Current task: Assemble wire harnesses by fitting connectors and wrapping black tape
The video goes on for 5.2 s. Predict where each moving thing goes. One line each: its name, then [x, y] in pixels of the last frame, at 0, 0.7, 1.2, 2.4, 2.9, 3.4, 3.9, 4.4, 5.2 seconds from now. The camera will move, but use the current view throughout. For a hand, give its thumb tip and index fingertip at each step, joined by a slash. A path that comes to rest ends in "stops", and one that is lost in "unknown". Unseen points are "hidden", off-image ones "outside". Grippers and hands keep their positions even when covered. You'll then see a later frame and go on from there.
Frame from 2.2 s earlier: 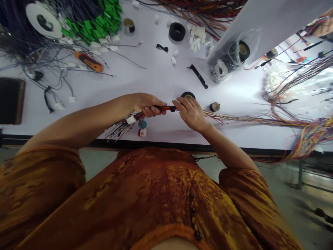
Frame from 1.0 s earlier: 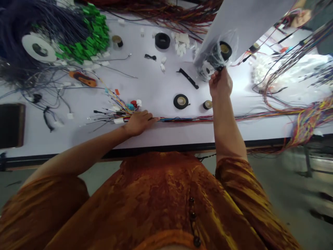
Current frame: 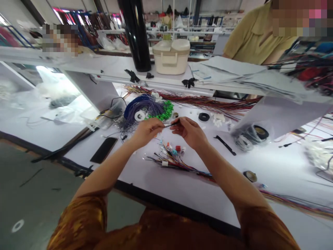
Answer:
long multicolored wire bundle: [255, 190] [255, 190] [255, 190] [270, 193] [271, 195] [271, 194] [279, 197] [288, 203] [280, 195]
right hand: [180, 117]/[175, 123] [141, 114]/[139, 111] [239, 173]/[238, 173] [213, 184]/[211, 185] [216, 194]/[213, 194] [217, 184]/[216, 185] [238, 189]/[233, 184] [236, 182]/[232, 179] [228, 193]/[226, 182]

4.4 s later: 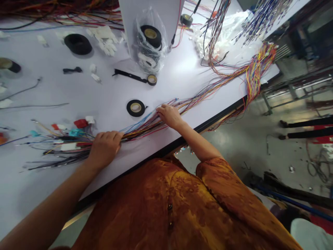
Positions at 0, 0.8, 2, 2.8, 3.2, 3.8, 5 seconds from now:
long multicolored wire bundle: [183, 107] [176, 104] [173, 102] [171, 98] [169, 97] [168, 99] [165, 94]
red wires with white connector: hidden hidden hidden [152, 133] [148, 130] [131, 127] [132, 121]
left hand: [119, 142]/[123, 136] [124, 133]/[120, 135] [119, 128]/[113, 136] [126, 111]/[126, 102] [111, 117]/[119, 116] [108, 118]/[112, 106] [99, 101]/[98, 96]
right hand: [159, 112]/[157, 111] [158, 126]/[153, 118] [150, 116]/[146, 115] [153, 136]/[148, 131] [145, 131]/[149, 134] [130, 132]/[126, 128] [135, 126]/[129, 125]

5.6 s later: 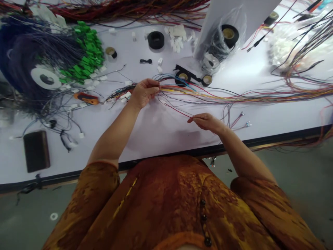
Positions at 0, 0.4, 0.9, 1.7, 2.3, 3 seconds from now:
long multicolored wire bundle: [219, 97] [220, 96] [223, 88] [222, 90] stops
red wires with white connector: [191, 117] [214, 104] [183, 154] [183, 133] [175, 139] [179, 134]
left hand: [158, 89]/[156, 85] [159, 93]/[161, 89] [155, 75]/[154, 68] [153, 126]/[155, 126] [148, 143]/[149, 142] [137, 144]/[138, 145]
right hand: [192, 120]/[188, 123] [215, 114]/[208, 112] [184, 157]/[179, 158] [197, 153]/[196, 155] [154, 98]/[152, 91] [232, 112]/[234, 117]

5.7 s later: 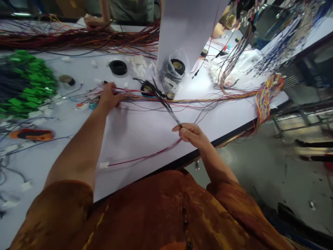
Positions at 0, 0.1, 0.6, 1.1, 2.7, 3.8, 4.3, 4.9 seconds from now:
branched black wire bunch: [169, 110] [161, 121] [154, 141] [140, 138] [133, 131] [128, 142] [130, 141] [131, 131]
right hand: [183, 129]/[175, 131] [169, 138]/[162, 139] [159, 155]/[156, 156] [160, 148]/[158, 150] [178, 116]/[177, 121] [171, 125]/[173, 125] [170, 123]/[173, 124] [168, 127]/[174, 131]

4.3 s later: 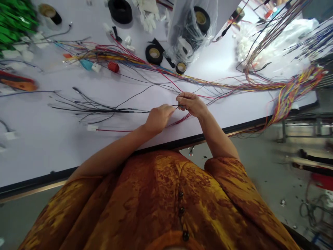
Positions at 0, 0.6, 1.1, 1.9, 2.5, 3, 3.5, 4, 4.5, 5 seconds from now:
red wires with white connector: [130, 131] [130, 131] [130, 131] [130, 131] [130, 131] [130, 131] [130, 131] [124, 125] [120, 126] [121, 129]
branched black wire bunch: [125, 110] [127, 100] [124, 114] [117, 129] [117, 121] [128, 97] [124, 102] [129, 96] [122, 97] [124, 99]
left hand: [171, 113]/[176, 112] [161, 102]/[164, 103] [99, 96]/[108, 102] [99, 120]/[108, 125] outside/[6, 109] [14, 124]/[41, 122] [46, 121]/[69, 128] [87, 132]/[81, 129] [77, 136]/[75, 134] [79, 137]/[74, 135]
right hand: [174, 99]/[177, 101] [171, 104]/[176, 109] [181, 92]/[188, 102] [144, 41]/[143, 43] [125, 123]/[124, 123] [128, 94]/[133, 98] [104, 118]/[99, 104] [92, 122]/[99, 125] [91, 130]/[99, 133] [93, 132]/[101, 135]

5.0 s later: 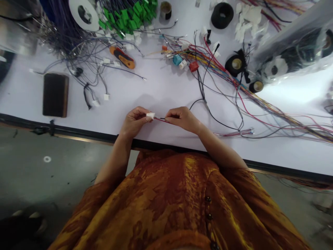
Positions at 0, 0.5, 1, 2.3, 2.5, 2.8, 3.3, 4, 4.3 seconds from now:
red wires with white connector: [200, 129] [202, 132] [200, 136] [189, 124] [188, 126] [186, 127] [184, 132] [200, 135] [200, 135]
branched black wire bunch: [204, 102] [203, 104] [201, 103] [189, 122] [188, 123] [193, 124] [192, 133] [191, 134] [198, 135]
left hand: [152, 119]/[147, 115] [152, 121]/[151, 118] [154, 124]/[149, 119] [141, 121]/[132, 114] [141, 121]/[132, 114] [141, 119]/[133, 113] [141, 123]/[135, 122] [215, 106]/[212, 102] [248, 91]/[241, 91]
right hand: [165, 120]/[167, 123] [167, 125]/[167, 127] [158, 123]/[157, 126] [247, 127]/[243, 126] [254, 129]/[257, 122] [200, 132]/[194, 127] [212, 133]/[210, 129] [242, 96]/[238, 93] [243, 82]/[239, 85]

